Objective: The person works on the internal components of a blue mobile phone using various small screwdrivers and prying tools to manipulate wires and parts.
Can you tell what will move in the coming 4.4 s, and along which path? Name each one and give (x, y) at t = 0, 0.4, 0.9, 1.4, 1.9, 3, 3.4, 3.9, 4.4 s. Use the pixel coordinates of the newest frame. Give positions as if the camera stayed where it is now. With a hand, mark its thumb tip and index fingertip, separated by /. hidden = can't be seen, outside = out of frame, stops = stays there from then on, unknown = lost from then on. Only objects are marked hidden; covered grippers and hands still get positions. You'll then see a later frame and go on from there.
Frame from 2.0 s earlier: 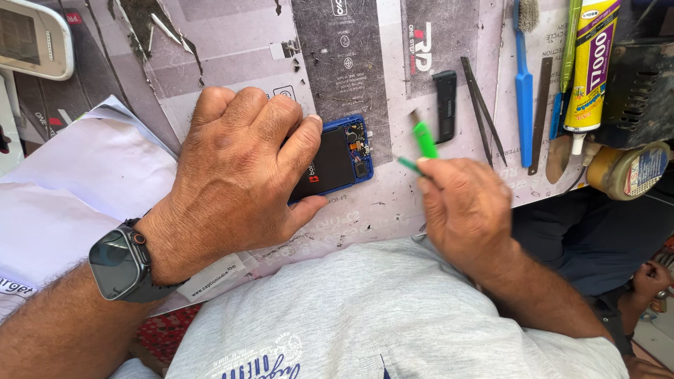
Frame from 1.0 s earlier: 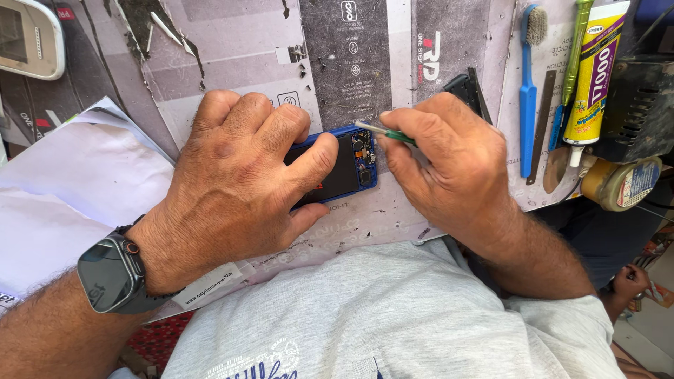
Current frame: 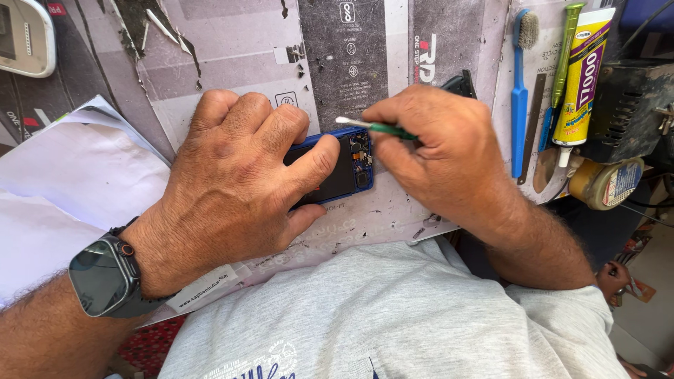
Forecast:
blue mobile phone: (321, 175) (323, 174) (322, 176) (322, 175) (321, 177) (322, 177) (324, 173) (325, 174) (338, 176)
green-handled screwdriver: (390, 130) (391, 132) (368, 130) (394, 130) (407, 138) (380, 135) (391, 137) (399, 136) (416, 147)
left hand: (320, 213)/(333, 146) (320, 215)/(335, 146) (318, 216)/(333, 146) (318, 215)/(334, 147) (318, 215)/(334, 151) (319, 216)/(336, 141) (318, 214)/(310, 147) (315, 212)/(317, 142) (332, 194)/(333, 149)
right hand: (372, 131)/(371, 115) (368, 135)/(369, 122) (355, 137)/(358, 124) (375, 134)/(369, 117) (380, 139)/(378, 117) (357, 141)/(360, 127) (367, 137)/(364, 127) (372, 134)/(372, 115) (378, 158)/(367, 137)

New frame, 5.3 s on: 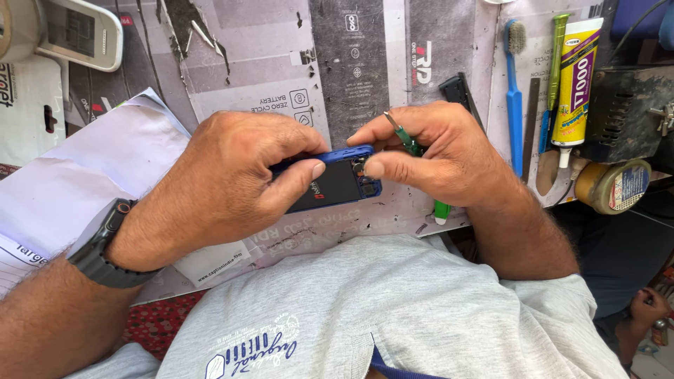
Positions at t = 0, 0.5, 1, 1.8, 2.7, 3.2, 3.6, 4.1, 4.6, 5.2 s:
blue mobile phone: (320, 182) (318, 186) (313, 189) (312, 191) (318, 191) (317, 194) stops
green-handled screwdriver: (409, 142) (406, 125) (404, 127) (385, 132) (386, 137) (383, 137) (381, 137) (380, 142) stops
left hand: (317, 169)/(320, 155) (314, 164)/(334, 150) (315, 167)/(332, 153) (313, 166)/(331, 151) (324, 165)/(322, 155) (324, 167)/(317, 159) (325, 164)/(320, 161) (324, 168)/(318, 166) (326, 166)/(320, 165) (328, 166)/(326, 159)
right hand: (371, 168)/(357, 147) (370, 151)/(353, 126) (367, 155)/(351, 126) (345, 155)/(347, 144) (350, 156)/(348, 145) (347, 157)/(349, 146) (346, 158)/(348, 148) (357, 162)/(346, 153) (349, 158)/(345, 152) (353, 157)/(346, 152)

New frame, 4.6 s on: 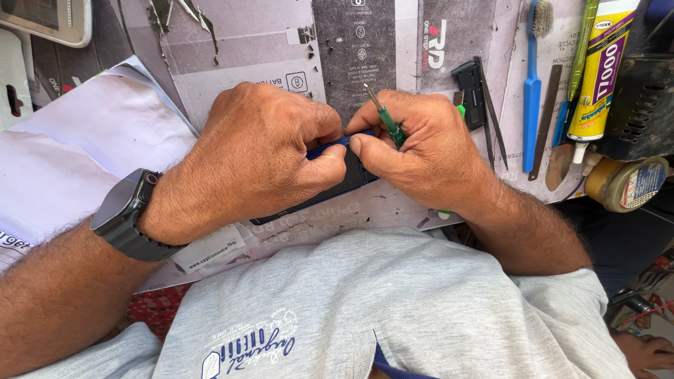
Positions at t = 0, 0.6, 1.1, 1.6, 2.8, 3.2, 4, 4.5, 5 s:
blue mobile phone: (322, 185) (322, 185) (319, 186) (319, 186) (323, 168) (313, 180) (320, 181) stops
green-handled screwdriver: (392, 126) (390, 128) (398, 128) (396, 128) (414, 163) (419, 143) (397, 196) stops
left hand: (334, 151)/(327, 149) (337, 150)/(334, 143) (334, 153)/(323, 153) (334, 150)/(327, 149) (334, 125)/(334, 116) (324, 129)/(320, 135) (328, 136)/(322, 141) stops
right hand: (359, 142)/(355, 135) (363, 141)/(355, 136) (365, 150)/(349, 135) (365, 147)/(349, 135) (446, 166)/(466, 142) (419, 175)/(401, 152) (379, 185)/(373, 176) (381, 186)/(377, 175) (378, 186)/(378, 173)

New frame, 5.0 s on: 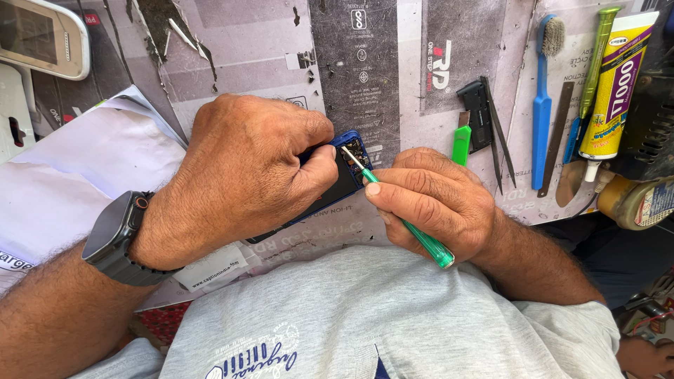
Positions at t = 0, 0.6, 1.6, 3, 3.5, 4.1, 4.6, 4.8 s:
green-handled screwdriver: (397, 207) (397, 206) (394, 205) (381, 203) stops
right hand: (376, 197)/(375, 184) (377, 198)/(374, 184) (371, 203)/(368, 188) (368, 205)/(366, 194) (367, 206)/(365, 193) stops

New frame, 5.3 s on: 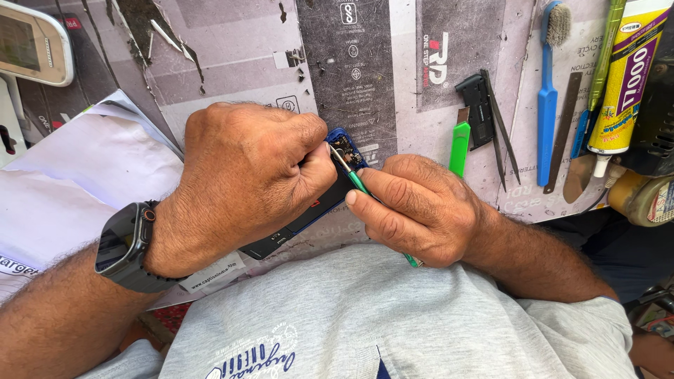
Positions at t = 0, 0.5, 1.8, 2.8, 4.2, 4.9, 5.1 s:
green-handled screwdriver: (373, 203) (375, 204) (413, 135) (383, 127) (397, 126) (434, 206) (416, 210)
left hand: (325, 146)/(302, 160) (322, 149)/(306, 160) (324, 148)/(310, 154) (331, 143)/(315, 154) (332, 146)/(310, 159) (327, 145)/(302, 161) (328, 145)/(304, 160)
right hand: (359, 208)/(357, 193) (360, 207)/(359, 194) (369, 159)/(381, 129) (349, 136)/(351, 132) (364, 140)/(366, 127) (415, 199)/(413, 174) (392, 201)/(398, 185)

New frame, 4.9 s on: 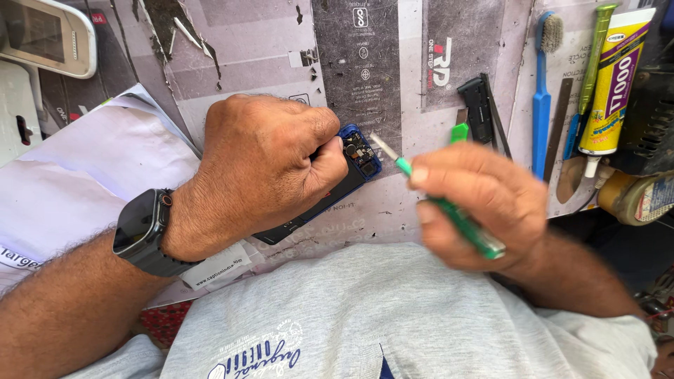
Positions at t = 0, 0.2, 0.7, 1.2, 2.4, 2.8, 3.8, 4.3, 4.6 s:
green-handled screwdriver: (439, 198) (421, 203) (413, 191) (412, 191) (409, 192) (426, 197) (403, 129) (413, 122) (459, 200)
right hand: (420, 192)/(419, 166) (397, 195)/(404, 178) (391, 189)/(396, 175) (392, 188)/(393, 176) (389, 189)/(391, 177) (400, 181)/(402, 167) (369, 142)/(375, 128) (369, 144)/(386, 120) (442, 192)/(427, 164)

